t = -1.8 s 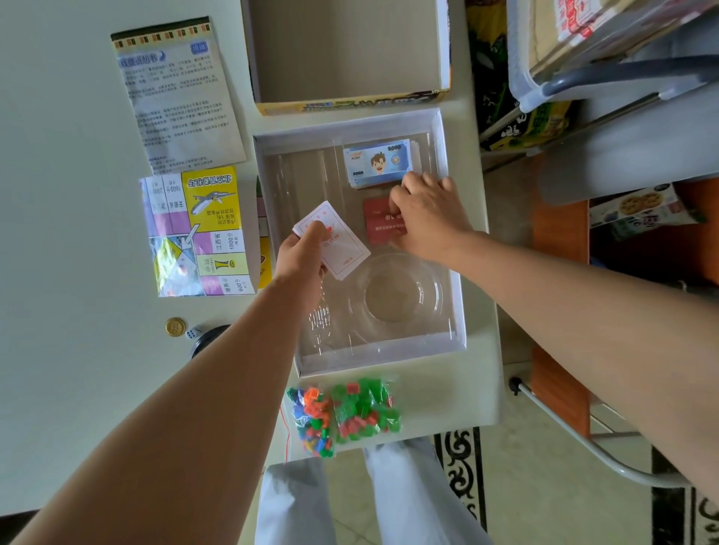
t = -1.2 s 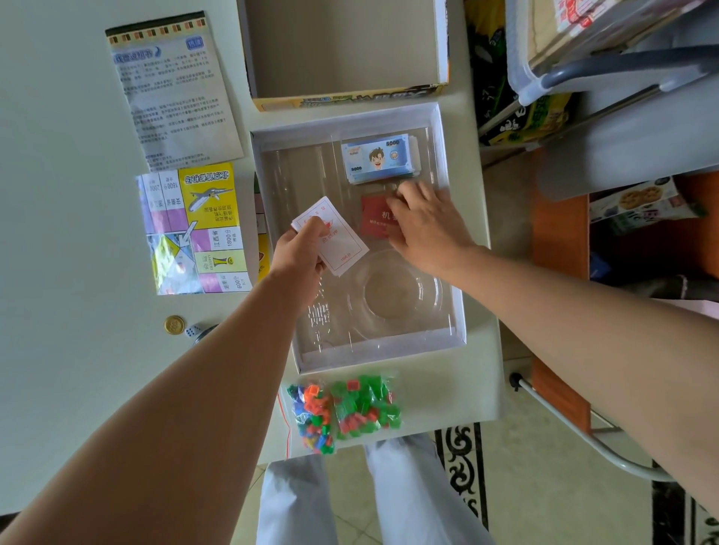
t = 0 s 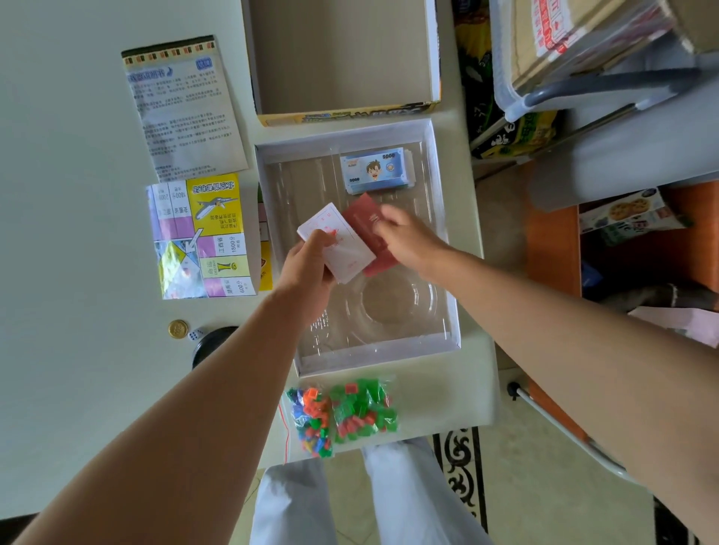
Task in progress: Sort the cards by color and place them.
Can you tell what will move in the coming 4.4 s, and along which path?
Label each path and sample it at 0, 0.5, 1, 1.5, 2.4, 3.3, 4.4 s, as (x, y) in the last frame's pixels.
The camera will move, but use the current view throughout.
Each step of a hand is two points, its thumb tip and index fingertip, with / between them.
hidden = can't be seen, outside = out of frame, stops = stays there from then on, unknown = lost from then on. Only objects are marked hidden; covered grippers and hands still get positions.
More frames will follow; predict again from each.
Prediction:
stack of white cards: (337, 243) (276, 277) outside outside outside outside outside
stack of dark red cards: (371, 230) (312, 306) (57, 449) outside hidden hidden outside
left hand: (335, 243)/(342, 234) (298, 270)/(300, 255) (62, 419)/(53, 392) outside outside outside outside
right hand: (374, 222)/(363, 230) (313, 274)/(304, 263) (86, 421)/(77, 415) outside outside outside outside

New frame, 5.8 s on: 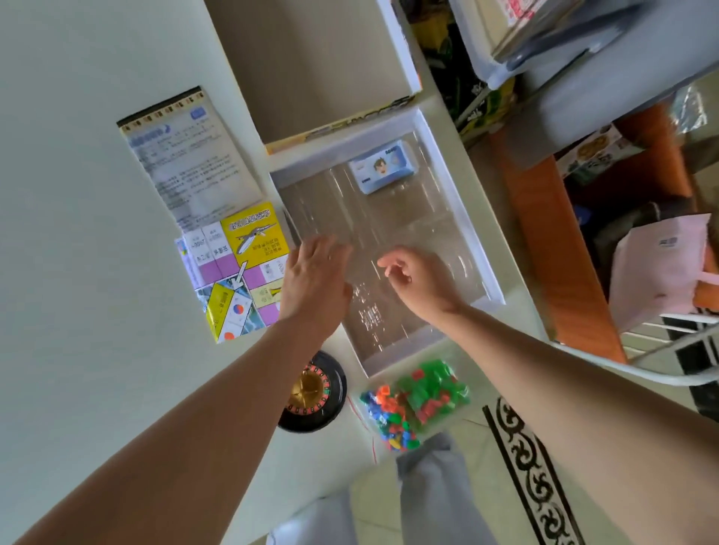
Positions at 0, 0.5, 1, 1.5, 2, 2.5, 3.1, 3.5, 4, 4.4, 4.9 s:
stack of blue play money: (382, 166) (382, 166) (388, 165) (390, 163) (388, 159) (385, 166) (395, 210) (358, 288) (204, 483) outside outside
left hand: (341, 281)/(348, 247) (380, 188)/(377, 153) (374, 195)/(366, 175) (372, 179)/(366, 173) (380, 158)/(370, 147) (382, 162)/(379, 149) (410, 222)/(406, 221) (376, 300)/(365, 289) (151, 506)/(208, 491) outside outside
right hand: (393, 269)/(379, 263) (390, 197)/(387, 182) (402, 186)/(399, 174) (392, 189)/(397, 170) (393, 181)/(391, 161) (393, 144)/(390, 163) (397, 189)/(392, 193) (338, 263)/(349, 268) (163, 460)/(193, 463) outside outside

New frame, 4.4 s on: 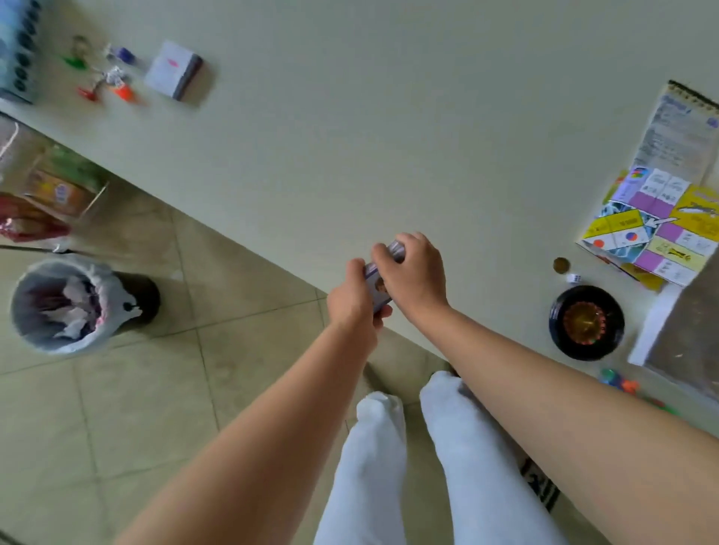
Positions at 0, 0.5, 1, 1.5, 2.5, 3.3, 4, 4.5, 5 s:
stack of white cards: (171, 69) (171, 69) (171, 69) (171, 69) (171, 69) (171, 69) (171, 69) (171, 69) (158, 89)
stack of dark red cards: (190, 78) (190, 78) (190, 78) (190, 78) (190, 78) hidden hidden hidden (178, 65)
stack of blue play money: (381, 275) (257, 197) (229, 122) (217, 92) (226, 85) stops
bunch of character game pawns: (102, 71) (102, 71) (102, 71) (102, 71) (96, 55) (85, 43) (72, 51) stops
blue Oreo box: (17, 45) (17, 45) (17, 45) (17, 45) (17, 45) outside outside stops
left hand: (368, 266)/(382, 278) (261, 187)/(271, 191) (180, 124)/(186, 123) (175, 76)/(163, 61) (85, 71)/(72, 40) outside (56, 72)/(54, 39) (108, 69)/(116, 57) (117, 90)/(125, 84)
right hand: (378, 244)/(397, 265) (259, 154)/(272, 182) (238, 115)/(236, 104) (229, 83)/(229, 69) (101, 74)/(115, 48) (88, 51)/(107, 26) (75, 66)/(81, 42) (179, 59)/(188, 32) (170, 78)/(187, 61)

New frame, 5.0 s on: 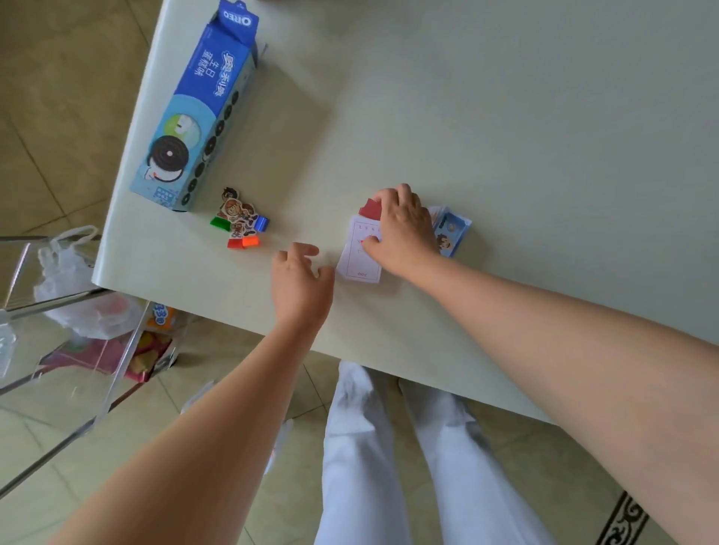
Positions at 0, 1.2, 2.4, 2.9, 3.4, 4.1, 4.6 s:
stack of white cards: (361, 249) (303, 354) (453, 301) (485, 320) (442, 329) (384, 370) (388, 376)
stack of dark red cards: (372, 210) hidden (425, 277) (446, 305) (393, 309) (322, 325) (320, 338)
left hand: (318, 265)/(314, 247) (303, 358)/(297, 349) (456, 309)/(470, 295) (479, 329)/(499, 319) (438, 334)/(444, 325) (358, 362)/(365, 352) (363, 372)/(368, 372)
right hand: (370, 232)/(380, 202) (320, 343)/(330, 309) (453, 291)/(451, 282) (481, 311)/(472, 301) (443, 320)/(435, 304) (390, 364)/(387, 353) (396, 372)/(392, 358)

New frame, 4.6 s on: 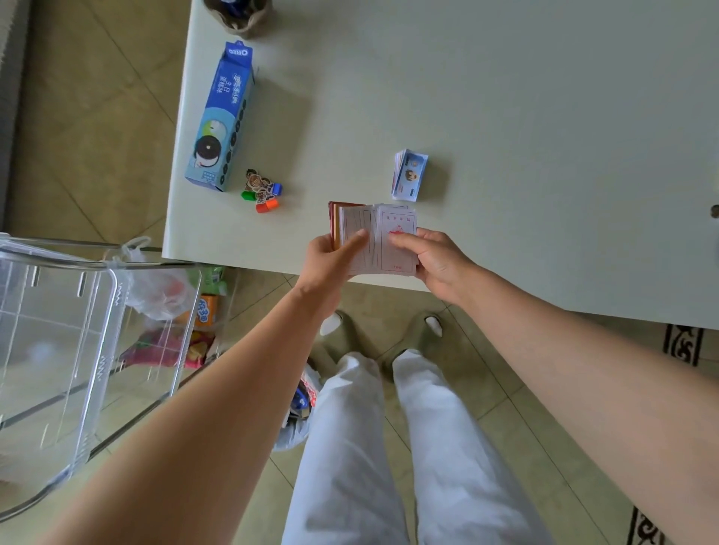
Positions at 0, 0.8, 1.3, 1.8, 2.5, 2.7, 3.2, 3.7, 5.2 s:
stack of white cards: (382, 238) (394, 236) (411, 234) (418, 239) (415, 231) (414, 227) (417, 221) (423, 220) (404, 239)
stack of dark red cards: (333, 220) (347, 216) (366, 214) (365, 219) (365, 202) (362, 198) (363, 194) (366, 193) (387, 237)
stack of orange cards: (338, 225) (352, 223) (372, 221) (379, 227) (375, 222) (370, 220) (373, 222) (378, 213) (390, 239)
left hand: (364, 234)/(368, 237) (384, 231)/(384, 229) (395, 233)/(396, 228) (394, 228)/(402, 233) (395, 229)/(398, 224) (401, 227)/(394, 221) (387, 220)/(389, 219) (412, 213)/(403, 209) (395, 246)/(400, 244)
right hand: (387, 238)/(383, 232) (398, 237)/(392, 227) (414, 236)/(407, 224) (418, 239)/(412, 228) (414, 230)/(405, 218) (414, 227)/(406, 215) (418, 221)/(411, 205) (425, 219)/(417, 204) (417, 242)/(411, 236)

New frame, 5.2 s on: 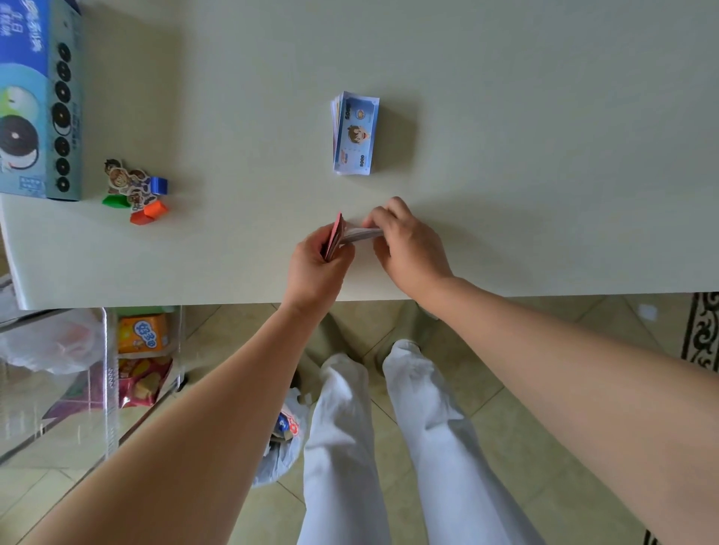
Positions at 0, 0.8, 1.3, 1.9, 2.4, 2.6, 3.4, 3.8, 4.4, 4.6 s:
stack of white cards: (361, 234) (277, 266) (228, 217) stops
stack of dark red cards: (334, 236) (230, 258) (140, 266) (209, 252) (297, 235) (313, 240) (351, 234) (360, 233) (370, 230) (371, 229)
stack of orange cards: (338, 238) (238, 261) (167, 276) (249, 283) (340, 258) (359, 258) (397, 249) (411, 248) (413, 238) (413, 242)
left hand: (346, 247)/(354, 244) (262, 261)/(268, 256) (183, 267)/(202, 259) (252, 257)/(271, 245) (327, 258)/(334, 250) (347, 260)/(349, 253) (386, 249)/(387, 241) (390, 242)/(390, 238) (385, 231)/(398, 237) (385, 235)/(400, 236)
right hand: (380, 234)/(372, 226) (291, 260)/(294, 255) (242, 215)/(239, 216) (237, 248)/(241, 250) (338, 235)/(333, 237) (360, 236)/(353, 241) (407, 231)/(400, 228) (420, 223)/(415, 222) (428, 219)/(414, 213) (420, 223)/(405, 218)

